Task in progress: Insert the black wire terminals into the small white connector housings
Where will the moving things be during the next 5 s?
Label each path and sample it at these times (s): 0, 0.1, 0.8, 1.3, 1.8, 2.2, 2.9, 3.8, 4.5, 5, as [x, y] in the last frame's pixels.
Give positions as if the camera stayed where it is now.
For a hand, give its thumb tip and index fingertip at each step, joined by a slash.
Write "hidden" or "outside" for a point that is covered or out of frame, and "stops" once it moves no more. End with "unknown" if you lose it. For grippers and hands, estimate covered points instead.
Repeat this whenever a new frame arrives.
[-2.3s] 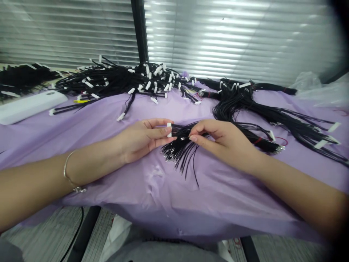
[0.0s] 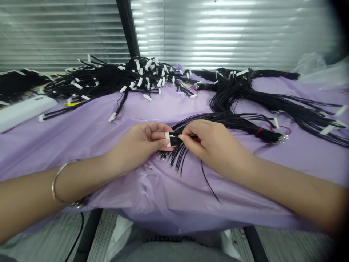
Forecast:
white connector housing with black wires: [168, 139] [168, 139] [167, 140] [169, 140] [168, 140] [168, 141] [169, 141] [176, 141] [177, 140] [175, 134]
left hand: [174, 141]/[174, 134] [174, 142]/[174, 134] [174, 143]/[174, 135] [174, 144]/[175, 135] [174, 143]/[174, 135] [173, 144]/[174, 135] [175, 145]/[176, 136] [179, 141]/[184, 131] [178, 141]/[182, 132] [177, 135]/[182, 127]

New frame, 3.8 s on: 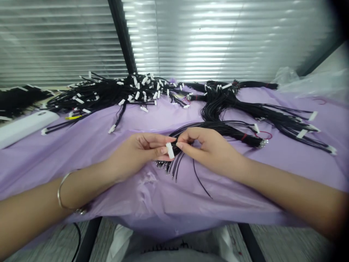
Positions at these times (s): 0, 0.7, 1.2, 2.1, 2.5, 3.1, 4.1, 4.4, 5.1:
white connector housing with black wires: [170, 150] [171, 149] [170, 144] [162, 140] [162, 141] [162, 147] stops
left hand: [172, 150]/[177, 140] [172, 150]/[176, 141] [171, 145]/[176, 136] [167, 142]/[170, 135] [167, 143]/[169, 139] [168, 148]/[172, 142] stops
right hand: [181, 144]/[180, 150] [178, 144]/[176, 150] [177, 141]/[175, 145] [180, 164]/[177, 165] [180, 162]/[182, 163] [178, 149]/[179, 153] [179, 148]/[179, 154] [178, 147]/[179, 152] [175, 147]/[174, 151]

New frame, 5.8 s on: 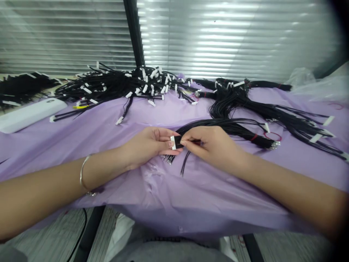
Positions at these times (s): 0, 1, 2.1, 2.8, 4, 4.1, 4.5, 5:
left hand: [180, 145]/[184, 139] [175, 142]/[180, 136] [178, 145]/[183, 138] [178, 144]/[179, 137] [175, 142]/[179, 136] [174, 142]/[178, 135] stops
right hand: [184, 143]/[181, 146] [197, 171]/[199, 173] [189, 143]/[188, 147] [182, 143]/[182, 147] [202, 153]/[187, 156] [203, 156]/[195, 165] [201, 156]/[194, 160] [193, 156]/[193, 154]

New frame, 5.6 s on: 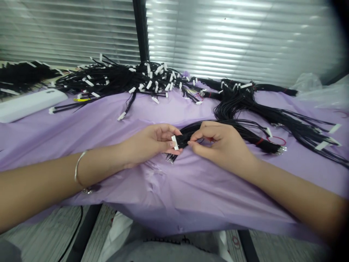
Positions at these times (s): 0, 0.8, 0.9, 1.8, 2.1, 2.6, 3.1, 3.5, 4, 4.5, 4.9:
white connector housing with black wires: [175, 143] [175, 143] [175, 142] [178, 144] [181, 145] [179, 136] [171, 132] [172, 131] [176, 138] [176, 137] [180, 90]
left hand: [178, 148]/[183, 136] [178, 147]/[184, 136] [178, 148]/[184, 136] [181, 150]/[187, 138] [183, 149]/[191, 140] [180, 138]/[186, 131] [173, 134]/[179, 127] [173, 133]/[179, 126] [180, 143]/[184, 133] [179, 144]/[184, 134] [210, 114]/[207, 105]
right hand: [194, 143]/[190, 145] [190, 142]/[188, 144] [188, 142]/[186, 144] [189, 145]/[187, 144] [191, 143]/[190, 144] [195, 145]/[190, 145] [185, 147]/[183, 143] [187, 143]/[186, 143] [189, 141]/[189, 144] [182, 142]/[182, 146] [226, 115]/[221, 112]

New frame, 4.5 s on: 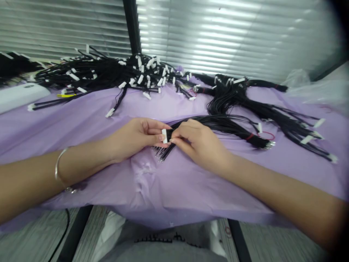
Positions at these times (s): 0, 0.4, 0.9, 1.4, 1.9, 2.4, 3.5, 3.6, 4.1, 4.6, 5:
white connector housing with black wires: [165, 136] [170, 87] hidden hidden hidden hidden hidden hidden hidden hidden hidden
white connector housing with a few black wires: hidden hidden hidden hidden hidden hidden hidden hidden hidden [146, 136] [147, 117]
left hand: [168, 143]/[173, 132] [195, 112]/[195, 102] [197, 144]/[188, 122] [200, 127]/[192, 119] [183, 138]/[188, 129] [107, 113]/[117, 111] [108, 78]/[105, 78] [101, 72]/[97, 74] [111, 41]/[127, 44] [162, 128]/[167, 128] [153, 117]/[157, 114]
right hand: [171, 141]/[171, 144] [215, 112]/[211, 110] [293, 66]/[294, 75] [235, 69]/[233, 47] [212, 88]/[212, 71] [129, 99]/[130, 88] [161, 117]/[135, 101] [173, 120]/[150, 101] [178, 129]/[177, 78] [218, 84]/[222, 91] [199, 104]/[198, 100]

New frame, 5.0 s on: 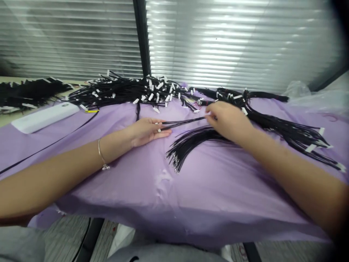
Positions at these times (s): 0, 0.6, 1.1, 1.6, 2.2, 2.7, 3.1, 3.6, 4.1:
white connector housing with a few black wires: [160, 127] [162, 123] [172, 130] [171, 137] [175, 143] [175, 144] stops
single black wire with metal terminal: hidden hidden hidden [184, 144] [191, 133] [187, 139] [184, 140] stops
left hand: [166, 127]/[169, 125] [168, 124]/[169, 124] [180, 130]/[180, 131] [177, 138]/[180, 137] [182, 144]/[181, 141] [180, 145]/[182, 142] stops
right hand: [206, 116]/[205, 112] [185, 146]/[184, 149] [187, 144]/[182, 142] [187, 147]/[186, 148] [192, 136]/[193, 143] [190, 139]/[191, 145] [187, 141]/[188, 146] [186, 141]/[187, 147] [184, 144]/[184, 148]

